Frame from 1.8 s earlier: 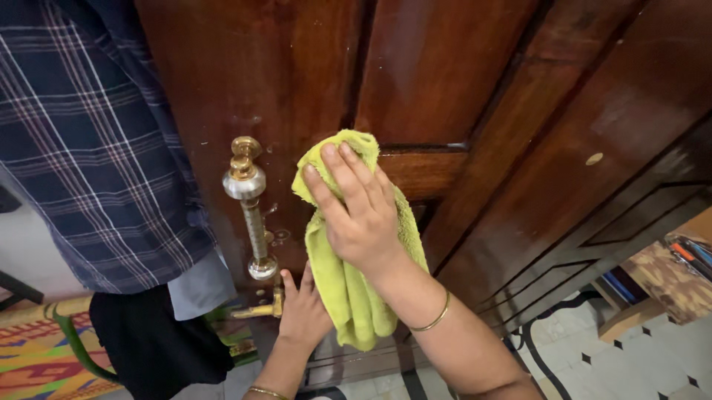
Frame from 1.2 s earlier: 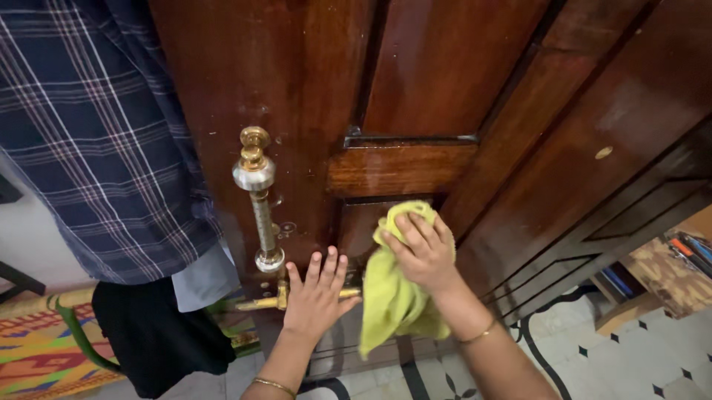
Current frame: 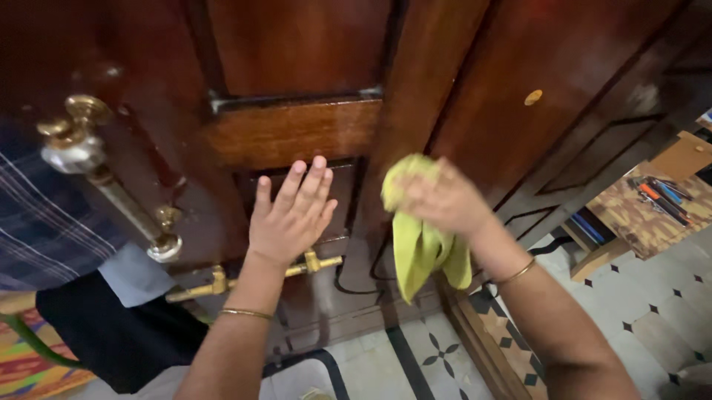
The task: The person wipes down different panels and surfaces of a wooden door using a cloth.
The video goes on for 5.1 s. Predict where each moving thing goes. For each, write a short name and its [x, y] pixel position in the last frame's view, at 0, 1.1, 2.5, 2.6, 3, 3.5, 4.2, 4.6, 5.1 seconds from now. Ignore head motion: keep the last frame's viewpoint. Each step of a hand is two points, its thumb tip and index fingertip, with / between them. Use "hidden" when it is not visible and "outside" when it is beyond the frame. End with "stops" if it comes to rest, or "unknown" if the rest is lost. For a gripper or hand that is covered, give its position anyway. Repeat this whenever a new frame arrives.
yellow-green cleaning cloth: [423, 231] [394, 259] [440, 128] [437, 125] [431, 120] [449, 91] [495, 78] [523, 66] [526, 120]
left hand: [331, 199]/[326, 166] [326, 193]/[320, 164] [331, 195]/[327, 165] [332, 195]/[327, 165] [336, 193]/[327, 163] [370, 128]/[365, 87] [408, 113]/[386, 73] [404, 114]/[380, 78] [404, 132]/[386, 95]
right hand: [410, 194]/[386, 196] [405, 231]/[392, 219] [509, 14]/outside [509, 6]/outside [408, 56]/[391, 26] outside outside outside [619, 7]/outside

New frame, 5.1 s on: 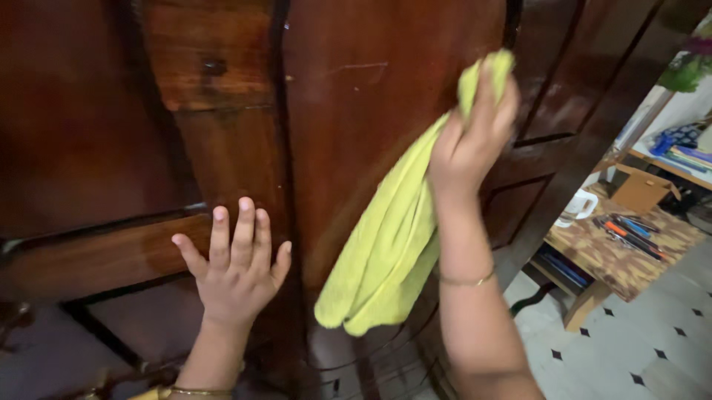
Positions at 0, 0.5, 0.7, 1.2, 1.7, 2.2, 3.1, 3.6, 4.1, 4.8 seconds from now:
yellow-green cleaning cloth: [400, 222] [387, 238] [351, 242] [335, 272] [348, 325] [326, 331] [367, 293] [395, 278] [370, 248] [412, 213]
left hand: [285, 240]/[260, 208] [279, 243]/[268, 213] [275, 244]/[268, 216] [275, 262]/[272, 234] [266, 268]/[268, 242] [273, 283]/[272, 260] [278, 283]/[277, 261] [288, 280]/[287, 257] [288, 278]/[286, 255] [302, 233]/[300, 199]
right hand: [459, 118]/[482, 71] [429, 159]/[448, 123] [357, 177]/[348, 147] [313, 221]/[308, 212] [329, 294]/[321, 297] [311, 314]/[301, 303] [397, 251]/[417, 226] [408, 240]/[431, 216] [357, 188]/[359, 161] [465, 86]/[486, 46]

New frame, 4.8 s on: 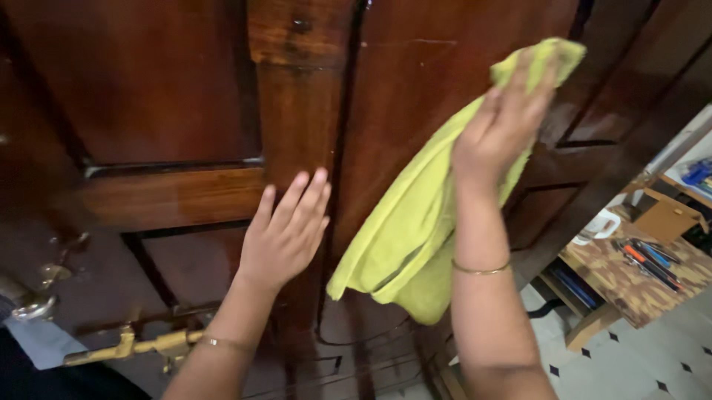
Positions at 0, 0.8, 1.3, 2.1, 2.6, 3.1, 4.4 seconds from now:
yellow-green cleaning cloth: [428, 206] [417, 191] [418, 289] [454, 275] [434, 293] [479, 288] [536, 190]
left hand: [321, 217]/[323, 184] [327, 174]/[336, 138] [345, 182]/[322, 133] [347, 202]/[335, 164] [436, 266]/[434, 222] [492, 219]/[499, 192] [476, 178]/[481, 151]
right hand: [491, 87]/[515, 49] [375, 133]/[363, 100] [412, 248]/[409, 236] [466, 240]/[469, 210] [440, 285]/[453, 243] [479, 245]/[484, 223] [531, 97]/[567, 58]

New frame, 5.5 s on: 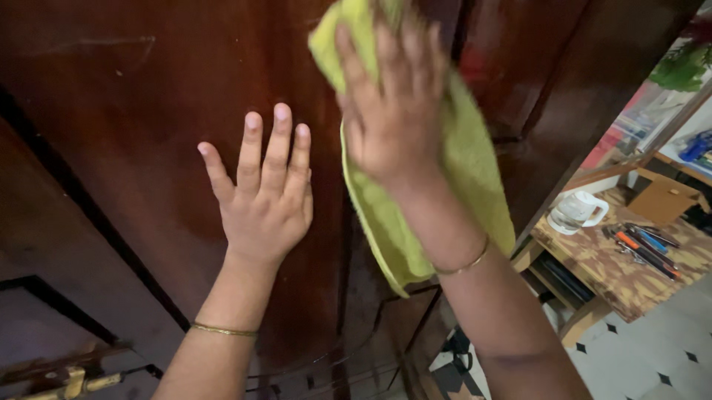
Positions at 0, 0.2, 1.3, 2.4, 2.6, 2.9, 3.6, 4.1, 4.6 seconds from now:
yellow-green cleaning cloth: [417, 161] [401, 223] [384, 315] [386, 314] [379, 307] [393, 270] [427, 272] [431, 263] [442, 298]
left hand: [303, 162]/[301, 123] [301, 169]/[303, 130] [297, 258]/[309, 230] [302, 255]/[311, 227] [302, 257]/[312, 229] [303, 254]/[310, 227] [308, 252]/[313, 226] [361, 248]/[356, 214] [379, 240]/[382, 209]
right hand: [351, 85]/[356, 31] [348, 180]/[338, 146] [356, 303]/[347, 291] [377, 300]/[376, 279] [379, 278]/[386, 262] [412, 222]/[407, 205] [470, 206]/[461, 189] [405, 241]/[401, 227] [469, 257]/[476, 232]

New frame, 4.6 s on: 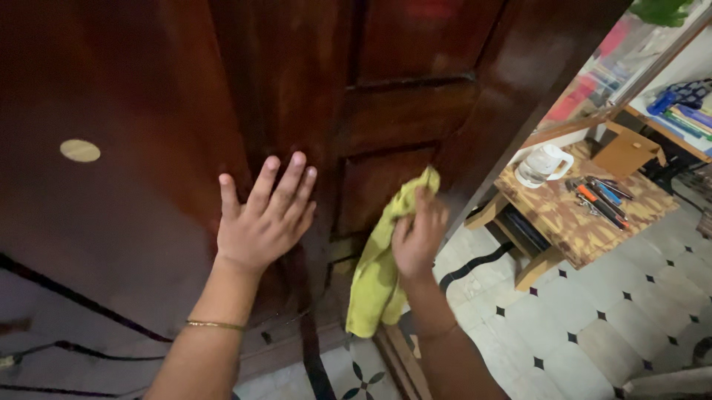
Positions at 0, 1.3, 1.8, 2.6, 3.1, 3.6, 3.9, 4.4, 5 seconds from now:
yellow-green cleaning cloth: [384, 256] [312, 299] [372, 263] [367, 194] [423, 193] [358, 195] [407, 206] [501, 82] [451, 165]
left hand: [311, 196]/[311, 162] [297, 210]/[297, 174] [307, 213]/[311, 178] [307, 208]/[303, 174] [305, 204]/[298, 173] [308, 201]/[296, 176] [304, 201]/[297, 173] [299, 201]/[292, 169] [302, 184]/[295, 150]
right hand: [415, 213]/[420, 187] [325, 268]/[324, 255] [372, 260]/[368, 244] [342, 178]/[354, 142] [453, 119]/[460, 86] [352, 124]/[348, 104] [427, 119]/[453, 88] outside [456, 71]/[462, 46]

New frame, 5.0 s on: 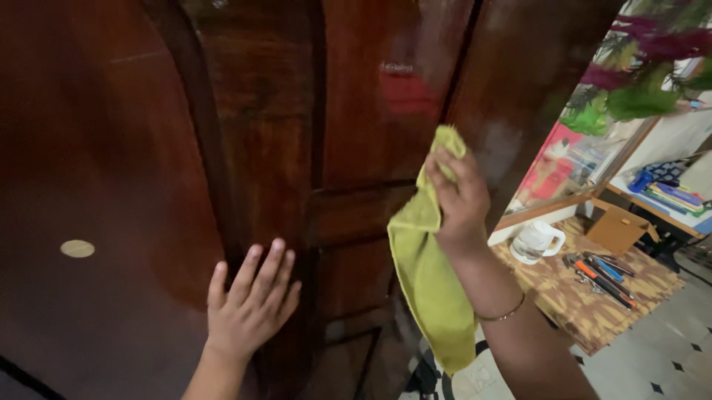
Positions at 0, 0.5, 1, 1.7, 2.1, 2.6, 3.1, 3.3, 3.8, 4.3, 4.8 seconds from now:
yellow-green cleaning cloth: [432, 256] [405, 180] [378, 165] [394, 264] [379, 279] [356, 224] [361, 302] [398, 301] [347, 300] [349, 293] [414, 277]
left hand: [296, 278]/[290, 247] [306, 252]/[295, 215] [305, 254]/[292, 217] [295, 255]/[292, 218] [302, 254]/[294, 217] [305, 253]/[293, 222] [304, 251]/[292, 217] [303, 250]/[293, 216] [306, 255]/[291, 218] [314, 256]/[300, 219] [310, 244]/[299, 207]
right hand: [426, 176]/[428, 158] [394, 56]/outside [309, 11]/outside [379, 184]/[376, 160] [329, 198]/[311, 183] [338, 110]/[329, 68] [364, 218]/[352, 205] [438, 217]/[423, 190] [367, 211]/[364, 191] [356, 225]/[353, 210] [414, 208]/[429, 179]

